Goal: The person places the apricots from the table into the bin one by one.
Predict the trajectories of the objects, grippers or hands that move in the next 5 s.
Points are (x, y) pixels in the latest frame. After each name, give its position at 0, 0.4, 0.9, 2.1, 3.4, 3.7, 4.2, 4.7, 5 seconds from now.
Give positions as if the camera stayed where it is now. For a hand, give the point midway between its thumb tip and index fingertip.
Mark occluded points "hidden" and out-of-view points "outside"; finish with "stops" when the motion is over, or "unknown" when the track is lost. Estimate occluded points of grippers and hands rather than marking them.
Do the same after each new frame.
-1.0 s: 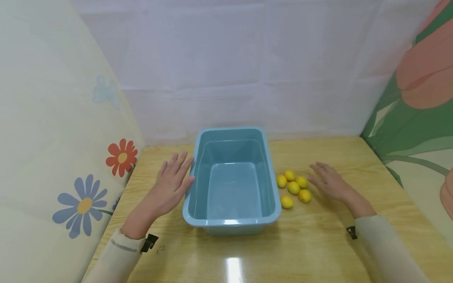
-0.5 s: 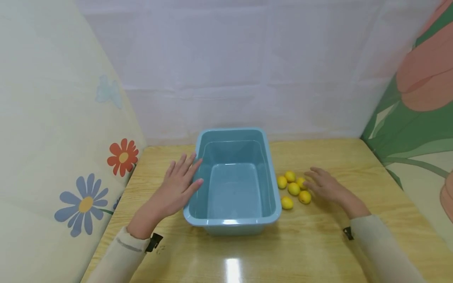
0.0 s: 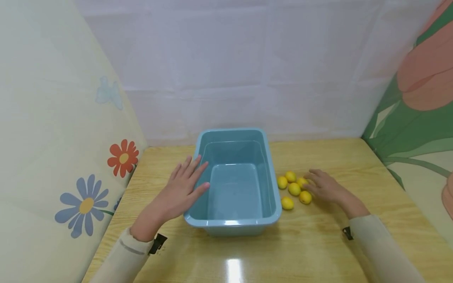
small yellow apricot: (302, 183) (302, 182) (304, 180) (307, 163) (263, 160) (258, 174) (215, 197) stops
right hand: (295, 181) (295, 181) (298, 179) (301, 164) (258, 161) (255, 162) (267, 159) (279, 162) (286, 164)

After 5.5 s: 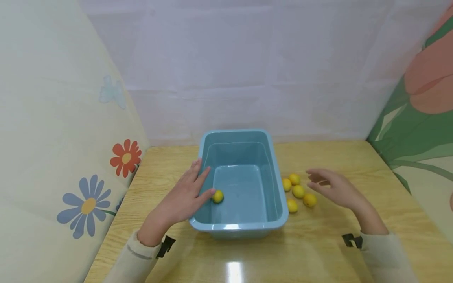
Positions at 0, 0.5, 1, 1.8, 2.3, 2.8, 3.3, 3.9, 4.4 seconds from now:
small yellow apricot: (309, 200) (309, 200) (309, 200) (310, 200) (310, 198) (312, 191) (313, 185) (308, 177) (299, 171)
right hand: (300, 177) (305, 182) (305, 188) (302, 198) (301, 198) (303, 190) (304, 184) (299, 176) (290, 172)

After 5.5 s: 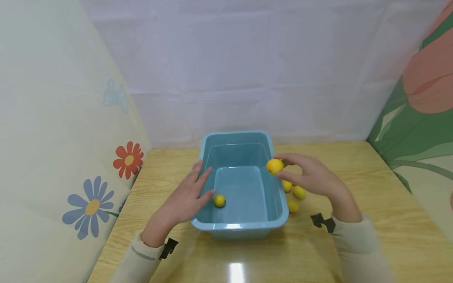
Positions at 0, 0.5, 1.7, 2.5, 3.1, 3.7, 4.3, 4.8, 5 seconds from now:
small yellow apricot: (275, 166) (269, 168) hidden (260, 221) stops
right hand: (267, 168) (261, 169) (273, 168) (283, 168) (287, 168) (289, 169) (288, 172) stops

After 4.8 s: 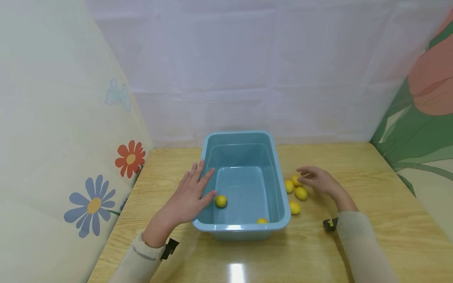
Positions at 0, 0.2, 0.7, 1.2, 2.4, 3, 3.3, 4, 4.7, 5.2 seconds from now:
small yellow apricot: (297, 181) (297, 181) (296, 180) (296, 179) (297, 173) (298, 170) (297, 168) (286, 165) (271, 171) (218, 224)
right hand: (290, 175) (289, 175) (288, 177) (288, 177) (290, 173) (290, 171) (289, 168) (279, 166) (263, 173) (260, 173)

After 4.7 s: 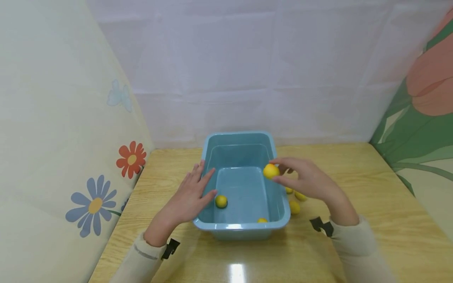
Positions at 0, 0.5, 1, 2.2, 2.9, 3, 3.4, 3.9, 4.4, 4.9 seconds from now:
small yellow apricot: (271, 171) (219, 223) stops
right hand: (263, 173) (260, 173) (269, 168) (286, 172) (294, 178) (295, 179) (297, 181) (298, 185) (295, 190) (293, 193)

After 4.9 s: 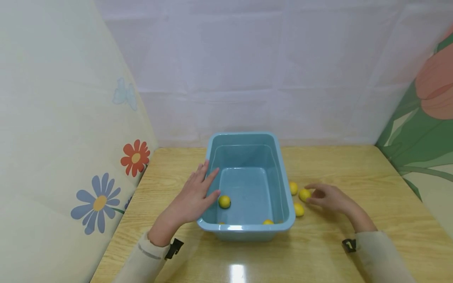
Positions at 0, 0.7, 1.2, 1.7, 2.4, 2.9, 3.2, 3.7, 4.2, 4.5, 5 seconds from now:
small yellow apricot: (305, 195) (306, 194) (308, 191) (309, 185) (307, 176) (299, 173) (292, 171) (282, 171) (273, 171) (254, 218) (254, 218)
right hand: (298, 195) (297, 194) (299, 191) (299, 185) (298, 175) (289, 173) (282, 173) (271, 172) (263, 173) (264, 172) (276, 168)

